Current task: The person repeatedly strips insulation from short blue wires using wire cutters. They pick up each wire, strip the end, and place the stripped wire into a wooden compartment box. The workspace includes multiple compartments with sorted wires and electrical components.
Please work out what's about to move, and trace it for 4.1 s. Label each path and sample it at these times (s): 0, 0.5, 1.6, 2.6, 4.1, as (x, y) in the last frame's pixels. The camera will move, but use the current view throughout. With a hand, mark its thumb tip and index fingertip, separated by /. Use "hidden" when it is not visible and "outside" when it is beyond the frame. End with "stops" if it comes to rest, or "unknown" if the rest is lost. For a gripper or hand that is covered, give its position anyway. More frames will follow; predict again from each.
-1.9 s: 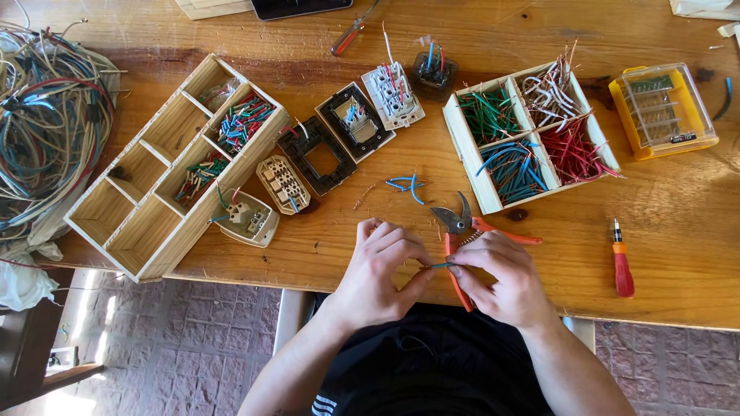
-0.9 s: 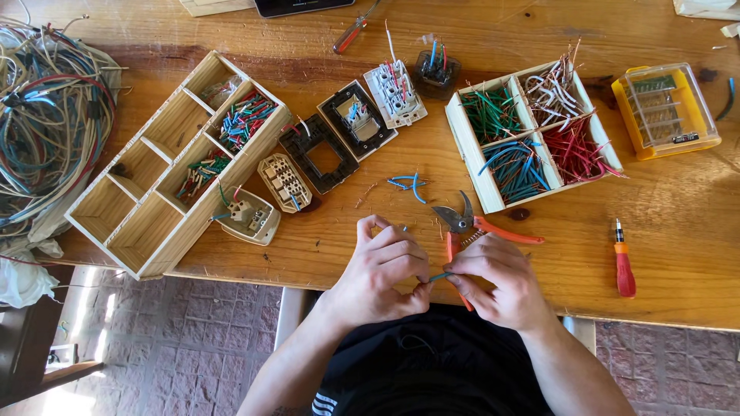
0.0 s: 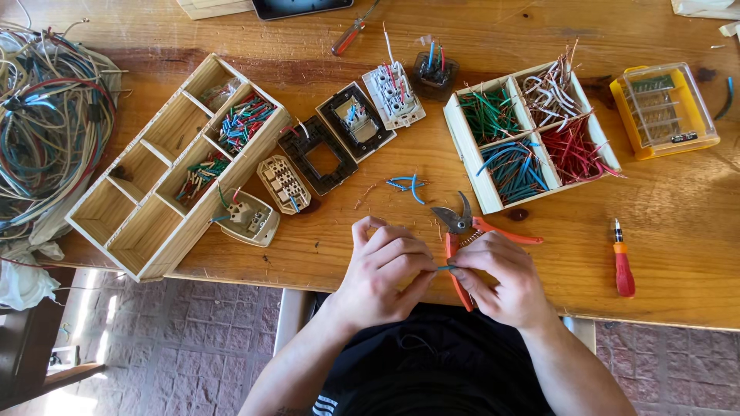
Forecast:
short teal-blue wire: (443, 268) hidden (408, 234) hidden (177, 168)
left hand: (433, 268)/(434, 266) (397, 193)/(395, 197) (402, 232)/(399, 232) (369, 225)/(371, 226) (169, 179)/(166, 175)
right hand: (452, 268)/(450, 264) (465, 252)/(464, 225) (456, 274)/(488, 232) (497, 242)/(494, 239) (465, 259)/(465, 236)

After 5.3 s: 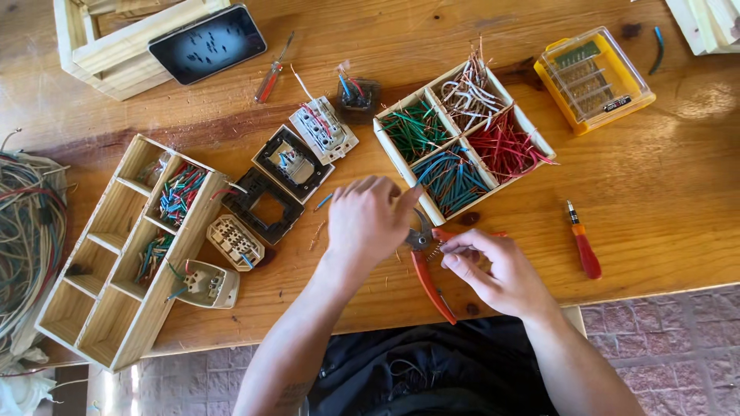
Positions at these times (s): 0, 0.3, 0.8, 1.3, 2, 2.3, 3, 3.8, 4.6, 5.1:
orange-handled cutters: (425, 245) (425, 245) (425, 245) (425, 245) (425, 245) (427, 245) (429, 331) (437, 343) (437, 338) (436, 347)
long blue wire: hidden (423, 159) (426, 212) (413, 259) (376, 253) (381, 265) (398, 285) (411, 296) (406, 298) (396, 320)
left hand: (416, 193)/(397, 199) (403, 187)/(395, 194) (392, 242)/(386, 256) (371, 269)/(370, 275) (381, 273)/(394, 274) (367, 279)/(370, 279) (371, 302)/(372, 308) (399, 303)/(399, 320) (405, 313)/(390, 311) (400, 329)/(403, 332)
right hand: (447, 259)/(444, 251) (454, 257)/(449, 251) (464, 243)/(451, 227) (446, 263)/(436, 266) (400, 308)/(430, 256) (426, 286)/(456, 233) (446, 366)/(418, 333) (447, 388)/(429, 336) (442, 374)/(432, 334) (450, 394)/(435, 349)

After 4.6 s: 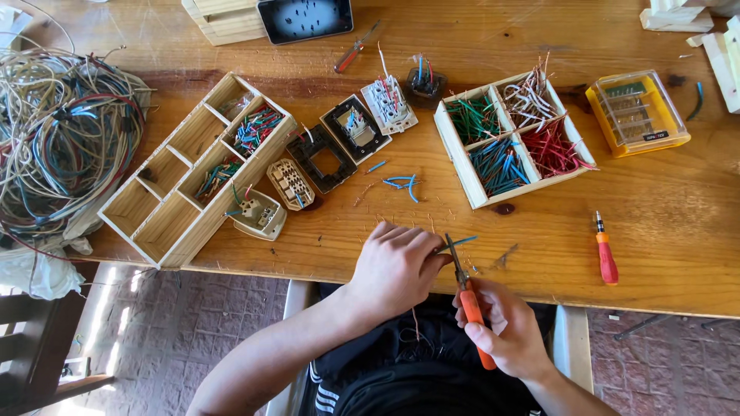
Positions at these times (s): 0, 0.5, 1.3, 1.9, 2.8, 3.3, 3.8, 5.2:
orange-handled cutters: (466, 291) (465, 297) (464, 236) (457, 227) stops
long blue wire: (451, 244) (437, 262) (438, 237) (434, 242) (439, 245) (437, 249) (436, 240) (435, 240)
left hand: (447, 256)/(434, 253) (440, 269)/(440, 275) (427, 238)/(426, 236) (421, 235)/(423, 238) (429, 245)/(429, 245) (425, 247)/(427, 259) (425, 238)/(426, 239) (423, 236)/(424, 244)
right hand: (466, 322)/(460, 290) (472, 337)/(460, 304) (458, 272)/(481, 221) (448, 231)/(446, 256) (452, 243)/(444, 240) (450, 246)/(445, 243) (449, 241)/(441, 233) (451, 239)/(448, 237)

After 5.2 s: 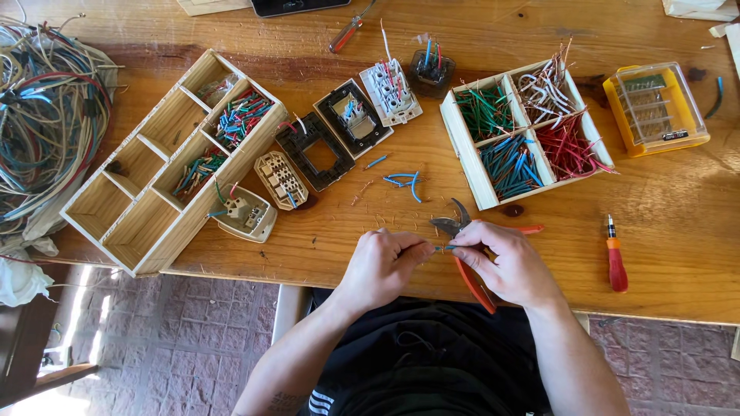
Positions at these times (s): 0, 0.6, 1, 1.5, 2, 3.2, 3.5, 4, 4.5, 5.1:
long blue wire: (438, 247) (437, 247) (434, 247) (423, 241) hidden (377, 184) stops
left hand: (427, 246)/(427, 254) (431, 245)/(431, 246) (424, 244)/(425, 253) (417, 238)/(418, 246) (390, 208)/(389, 179) (271, 181)/(272, 174) (375, 215)/(367, 192) (466, 176)/(462, 166) (491, 182)/(488, 179) (491, 223)/(491, 221)
right hand: (456, 249)/(454, 247) (459, 238)/(459, 263) (454, 244)/(450, 248) (466, 243)/(467, 239) (467, 238)/(462, 245) (474, 242)/(467, 254) (507, 239)/(496, 251) (553, 232)/(535, 243) (565, 232)/(549, 245) (533, 232)/(531, 202)

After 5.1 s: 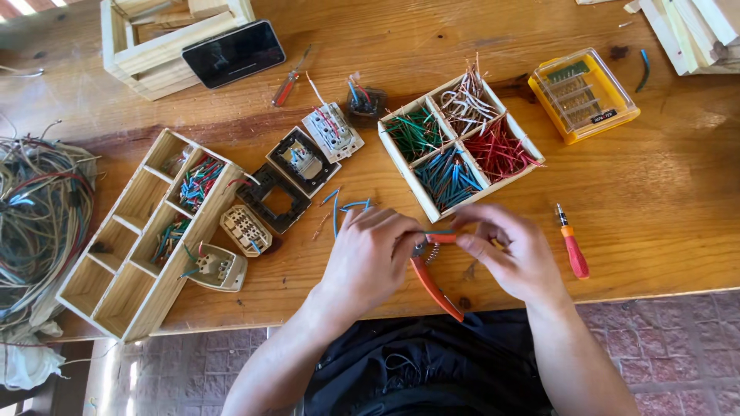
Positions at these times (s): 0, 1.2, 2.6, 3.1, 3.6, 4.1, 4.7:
short curved blue wire: (439, 233) (414, 251) hidden hidden hidden hidden hidden
short blue wire: hidden hidden hidden hidden (426, 200) (427, 226) (414, 240)
left hand: (419, 236)/(419, 234) (400, 262)/(399, 242) (381, 230)/(379, 247) (409, 170)/(412, 161) (408, 185)/(415, 189) (411, 219)/(419, 214) (400, 241)/(399, 246)
right hand: (460, 237)/(452, 210) (426, 252)/(420, 261) (426, 238)/(424, 248) (450, 223)/(448, 228) (461, 208)/(453, 208) (441, 228)/(434, 231) (429, 241)/(423, 239)

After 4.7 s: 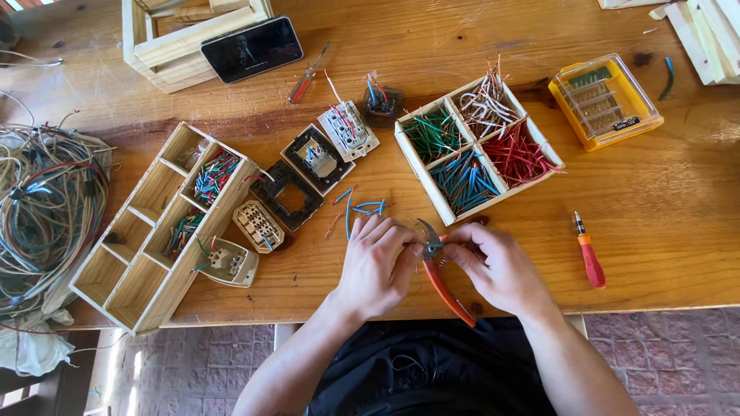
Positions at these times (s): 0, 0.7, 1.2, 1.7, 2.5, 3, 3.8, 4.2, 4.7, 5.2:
orange-handled cutters: (435, 253) (435, 253) (435, 253) (435, 253) (435, 296) (422, 295) (429, 296) (433, 297) stops
short blue wire: (432, 244) (419, 248) (415, 251) (414, 257) (385, 252) (389, 259) (401, 259) (412, 255) (413, 257) (413, 261)
left hand: (419, 244)/(417, 249) (407, 250)/(409, 254) (402, 255)/(408, 257) (408, 262)/(409, 258) (377, 257)/(377, 256) (382, 261)/(383, 257) (392, 262)/(393, 260) (407, 261)/(406, 270) (408, 261)/(410, 275) (408, 265)/(410, 281)
right hand: (447, 245)/(441, 243) (432, 256)/(429, 254) (425, 258)/(425, 258) (425, 263)/(419, 243) (443, 329)/(431, 296) (423, 326)/(417, 295) (429, 331)/(427, 298) (433, 331)/(431, 299) (434, 336)/(432, 304) (433, 337)/(429, 305)

